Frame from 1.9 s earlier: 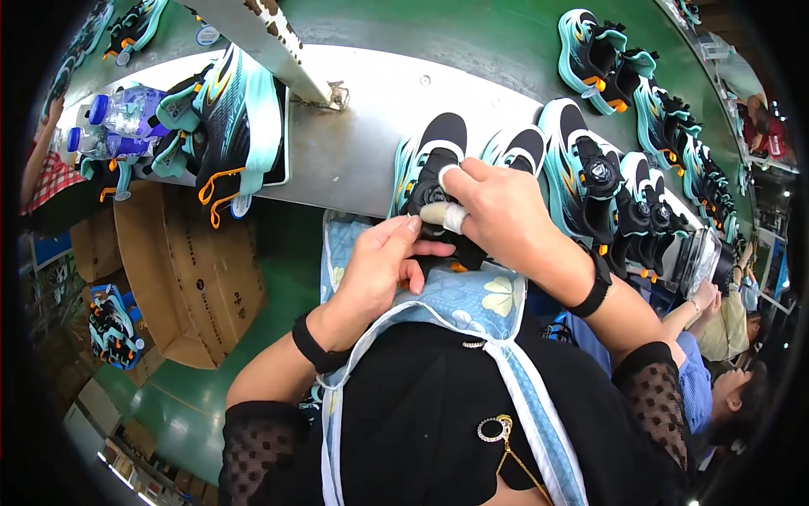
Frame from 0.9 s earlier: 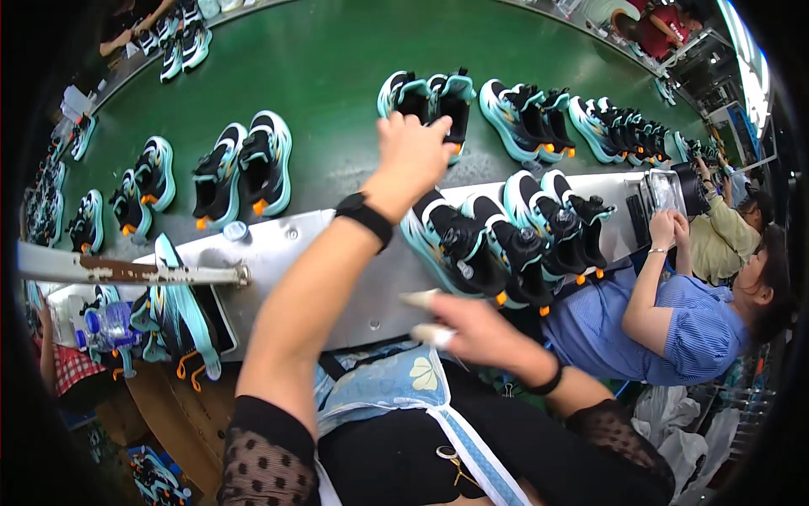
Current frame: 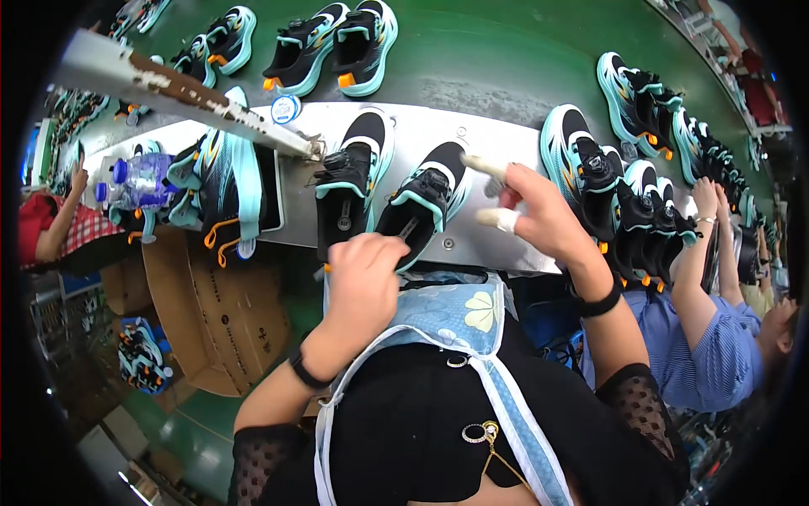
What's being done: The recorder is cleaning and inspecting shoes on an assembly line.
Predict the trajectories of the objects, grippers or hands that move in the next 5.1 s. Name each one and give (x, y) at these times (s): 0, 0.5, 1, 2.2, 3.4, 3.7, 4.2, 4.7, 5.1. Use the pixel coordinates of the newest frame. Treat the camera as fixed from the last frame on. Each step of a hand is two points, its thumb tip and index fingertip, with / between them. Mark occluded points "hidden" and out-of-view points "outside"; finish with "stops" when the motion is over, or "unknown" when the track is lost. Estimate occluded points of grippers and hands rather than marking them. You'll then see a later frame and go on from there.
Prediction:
black and turquoise sneaker: (351, 183) (351, 183) (355, 184) (364, 222) (389, 215) (388, 217) stops
black and turquoise sneaker: (423, 205) (432, 208) (403, 231) (441, 224) (448, 223) (447, 222) (453, 216) (465, 208) (467, 206)
left hand: (382, 273)/(402, 256) (401, 240)/(401, 247) (335, 216)/(326, 203) (370, 251)/(377, 235) (397, 241)/(397, 216) (397, 235)/(396, 214) (435, 247)/(451, 252) (444, 234)/(460, 245) (441, 242)/(460, 254)
right hand: (484, 219)/(469, 168) (436, 244)/(427, 221) (400, 179)/(363, 141) (440, 259)/(415, 220) (450, 244)/(467, 219) (449, 234)/(472, 216) (468, 240)/(463, 195) (454, 231)/(453, 212) (475, 254)/(457, 203)

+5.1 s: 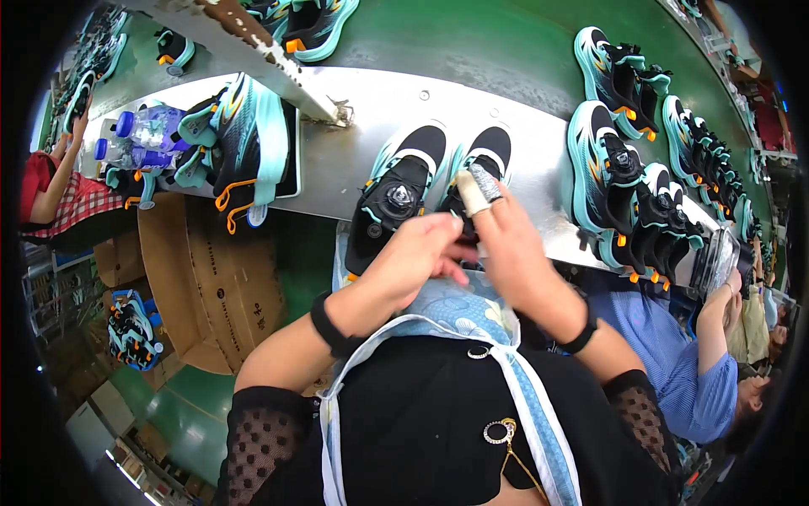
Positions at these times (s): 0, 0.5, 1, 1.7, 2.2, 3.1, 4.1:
black and turquoise sneaker: (396, 196) (392, 187) (391, 181) (394, 183) (396, 182) (406, 184) (402, 178)
black and turquoise sneaker: (478, 183) outside stops
left hand: (452, 218)/(469, 231) (383, 224)/(400, 231) (398, 227)/(415, 231) (405, 228)/(418, 238) (407, 232)/(420, 239) (400, 217)/(418, 233) (403, 240)/(404, 240)
right hand: (483, 233)/(469, 179) (404, 223)/(389, 194) (401, 212)/(395, 185) (404, 214)/(399, 187) (404, 216)/(402, 185) (402, 206)/(392, 181) (432, 222)/(393, 172)

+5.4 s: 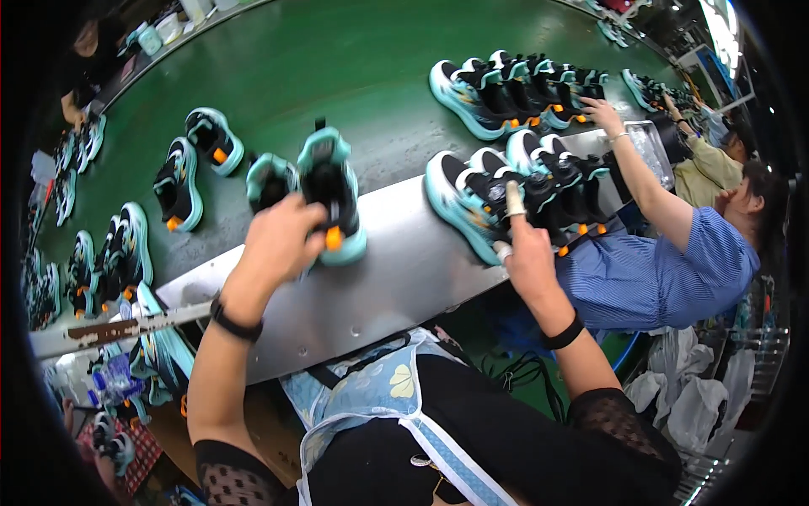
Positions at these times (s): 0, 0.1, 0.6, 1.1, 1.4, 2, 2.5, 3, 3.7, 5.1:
black and turquoise sneaker: (272, 190) (251, 258) (253, 308) (253, 308) (253, 308) (284, 327) (283, 334) (283, 328) (291, 329) (304, 330)
black and turquoise sneaker: (330, 192) (303, 276) (271, 342) (271, 338) (247, 391) (247, 391) (301, 347) (307, 340) (321, 326) (339, 329)
left hand: (318, 241)/(322, 224) (292, 325)/(302, 305) (334, 359)/(334, 357) (315, 350)/(317, 350) (241, 354)/(236, 342) (279, 353)/(271, 341) (307, 336)/(308, 329) (312, 347)/(316, 330) (301, 350)/(302, 320) (310, 357)/(293, 314)
right hand: (503, 248)/(514, 190) (505, 244)/(507, 195) (328, 324)/(280, 315) (331, 327)/(313, 312) (288, 293)/(240, 278) (302, 329)/(260, 313) (344, 335)/(347, 312) (356, 339)/(344, 312) (350, 333)/(356, 309) (303, 283)/(276, 265)

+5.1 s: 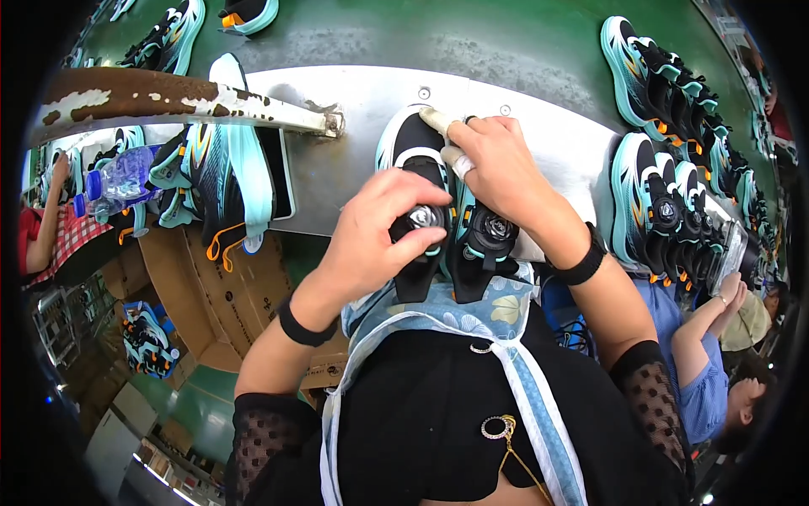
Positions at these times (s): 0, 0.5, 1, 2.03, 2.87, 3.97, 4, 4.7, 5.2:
black and turquoise sneaker: (416, 202) (412, 209) (440, 161) outside stops
black and turquoise sneaker: (487, 228) (487, 228) (507, 186) outside stops
black and turquoise sneaker: (646, 202) (646, 202) (646, 202) (646, 202) (646, 202) (458, 128) (459, 132) (462, 174) (465, 179)
black and turquoise sneaker: (673, 215) (673, 215) (673, 215) (513, 211) (507, 227) stops
left hand: (430, 242)/(440, 184) (416, 248)/(433, 212) (459, 229)/(457, 220) (466, 268)/(487, 253) (393, 185)/(375, 147) (415, 160)/(413, 142) (418, 169)/(413, 151) (473, 184)/(489, 169) (488, 195)/(496, 179)
right hand: (450, 151)/(430, 115) (455, 148)/(433, 117) (566, 252)/(563, 221) (560, 246)/(551, 204) (531, 160)/(505, 103) (465, 181)/(463, 160) (469, 189)/(465, 166) (485, 215)/(509, 169) (557, 233)/(553, 196)

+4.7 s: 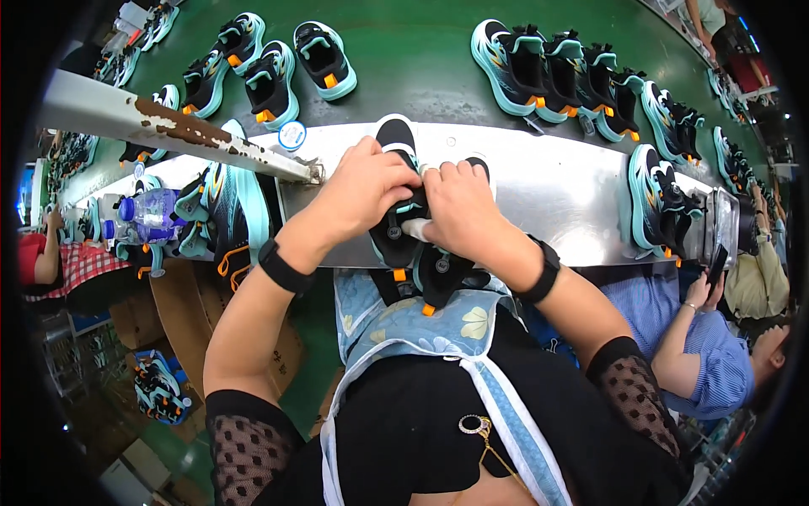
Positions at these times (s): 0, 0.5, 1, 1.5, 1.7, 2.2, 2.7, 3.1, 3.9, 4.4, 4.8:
black and turquoise sneaker: (397, 196) (396, 198) (401, 200) (409, 194) (410, 193) (408, 194) (407, 190) (407, 190) (407, 190) (431, 195) (429, 219)
black and turquoise sneaker: (453, 247) (453, 247) (464, 233) (463, 233) (466, 234) (465, 234) (472, 221) (477, 225) (490, 220) stops
left hand: (401, 199)/(412, 186) (414, 205)/(416, 191) (410, 205)/(421, 185) (413, 203)/(427, 184) (421, 200)/(428, 176) (420, 203)/(430, 182) (454, 252)/(471, 258) (467, 252)/(481, 260) (473, 242)/(486, 256) (447, 207)/(451, 183) (453, 233)/(467, 201)
right hand: (421, 225)/(432, 184) (474, 221)/(464, 192) (472, 240)/(492, 225) (474, 243)/(482, 222) (475, 241)/(499, 229) (468, 250)/(480, 224) (488, 245)/(476, 210) (488, 255)/(485, 221) (497, 258)/(483, 223) (460, 149)/(450, 110) (427, 157)/(415, 134)

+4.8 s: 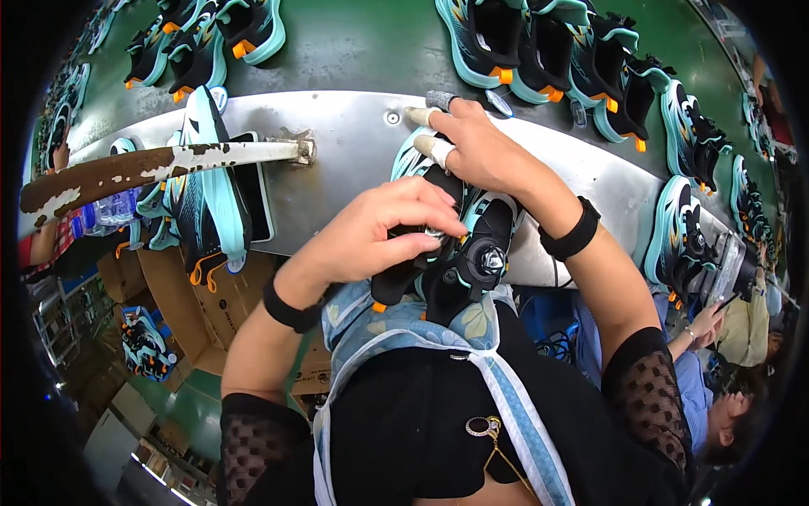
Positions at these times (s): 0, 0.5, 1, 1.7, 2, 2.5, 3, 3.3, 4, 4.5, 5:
black and turquoise sneaker: (417, 215) (422, 230) (425, 233) (414, 232) (420, 211) (421, 219) (421, 217) (405, 130) (303, 11) stops
black and turquoise sneaker: (473, 253) (473, 253) (473, 253) (473, 253) (473, 253) (473, 253) (473, 253) (488, 172) (375, 28) stops
black and turquoise sneaker: (479, 38) (479, 38) (479, 38) (479, 38) (479, 38) (479, 38) (479, 38) (480, 18) (433, 154) stops
black and turquoise sneaker: (540, 53) (540, 53) (540, 53) (540, 53) (540, 53) (540, 53) (495, 19) (529, 26) (508, 226) (476, 242) (491, 237)
left hand: (436, 253)/(460, 219) (435, 257)/(455, 209) (434, 257)/(432, 208) (414, 258)/(429, 227) (392, 251)/(411, 261) (405, 249)/(424, 250) (438, 312)/(433, 273) (407, 196)/(423, 155) (449, 263)/(456, 250) (461, 307)/(458, 307) (449, 273)/(439, 283)
right hand: (423, 147)/(412, 116) (420, 153)/(404, 127) (429, 156)/(405, 132) (429, 152)/(412, 127) (421, 261)/(410, 231) (438, 256)/(446, 228) (481, 101)/(475, 57) (528, 65)/(523, 50) (527, 332)/(506, 302) (484, 271)/(453, 232) (474, 273)/(474, 256)

